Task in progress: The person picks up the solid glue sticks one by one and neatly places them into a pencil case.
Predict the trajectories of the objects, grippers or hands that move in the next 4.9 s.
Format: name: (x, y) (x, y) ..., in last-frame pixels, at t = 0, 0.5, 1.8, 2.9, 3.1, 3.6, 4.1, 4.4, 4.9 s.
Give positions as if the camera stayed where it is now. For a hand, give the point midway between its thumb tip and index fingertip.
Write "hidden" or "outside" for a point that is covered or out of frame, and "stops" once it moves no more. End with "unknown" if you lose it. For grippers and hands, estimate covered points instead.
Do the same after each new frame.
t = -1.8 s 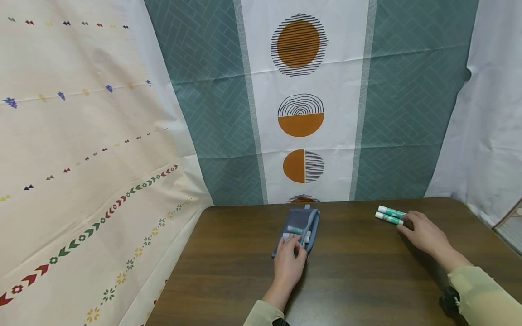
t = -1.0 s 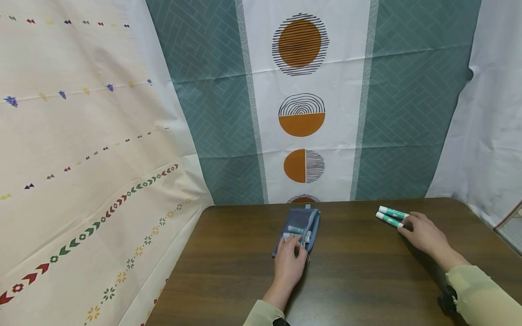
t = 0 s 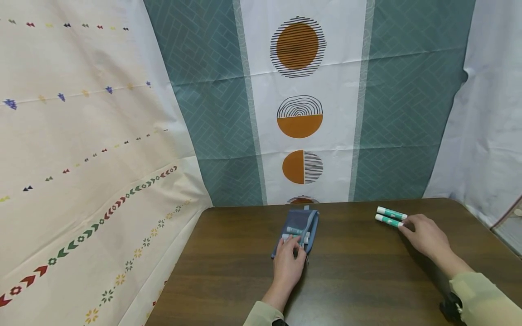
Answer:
green and white glue stick: (389, 221) (382, 220) (347, 223) (317, 226) (314, 227) (307, 229) (302, 229) (300, 229) (297, 228)
right hand: (402, 227) (394, 227) (357, 229) (325, 230) (322, 231) (315, 233) (310, 233) stops

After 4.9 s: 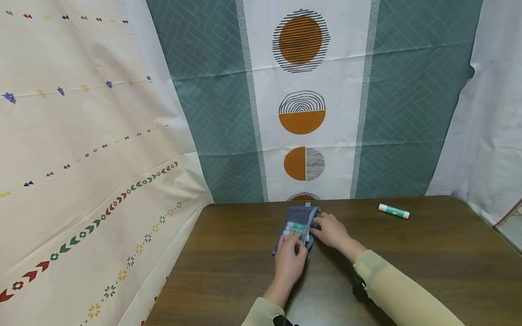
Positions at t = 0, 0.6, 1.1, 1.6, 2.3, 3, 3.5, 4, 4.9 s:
right hand: (309, 229) (309, 229) (312, 229) (325, 227) (352, 222) (376, 216) (392, 215) (404, 214) (409, 217)

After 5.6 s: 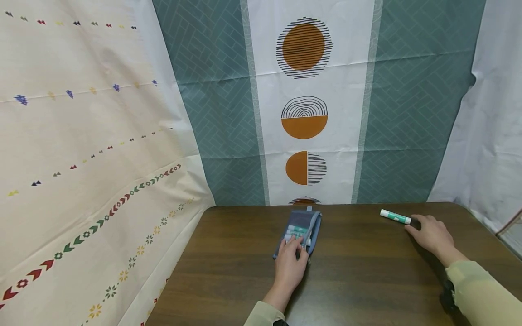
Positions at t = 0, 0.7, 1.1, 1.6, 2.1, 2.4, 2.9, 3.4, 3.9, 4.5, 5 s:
green and white glue stick: (396, 216) (394, 217) (394, 218) (394, 218) (389, 218) (381, 218) (367, 217) (354, 221) (338, 225) (325, 225) (316, 224)
right hand: (410, 222) (410, 223) (409, 224) (408, 223) (402, 224) (393, 224) (377, 223) (365, 227) (348, 229) (333, 228) (324, 227)

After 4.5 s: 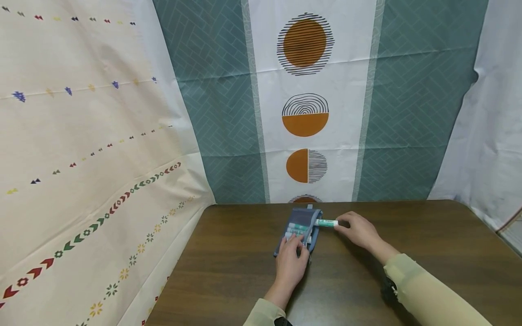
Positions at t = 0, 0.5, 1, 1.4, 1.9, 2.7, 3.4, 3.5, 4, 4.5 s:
green and white glue stick: (325, 223) (316, 222) (310, 221) (306, 222) stops
left hand: (301, 251) (302, 251) (302, 251) (302, 251) (302, 251) (303, 251) (309, 250) (311, 251) (317, 251) (320, 257)
right hand: (334, 226) (324, 225) (317, 225) (315, 224) (313, 224) (314, 225) (328, 236) (330, 237) (339, 243) (349, 248)

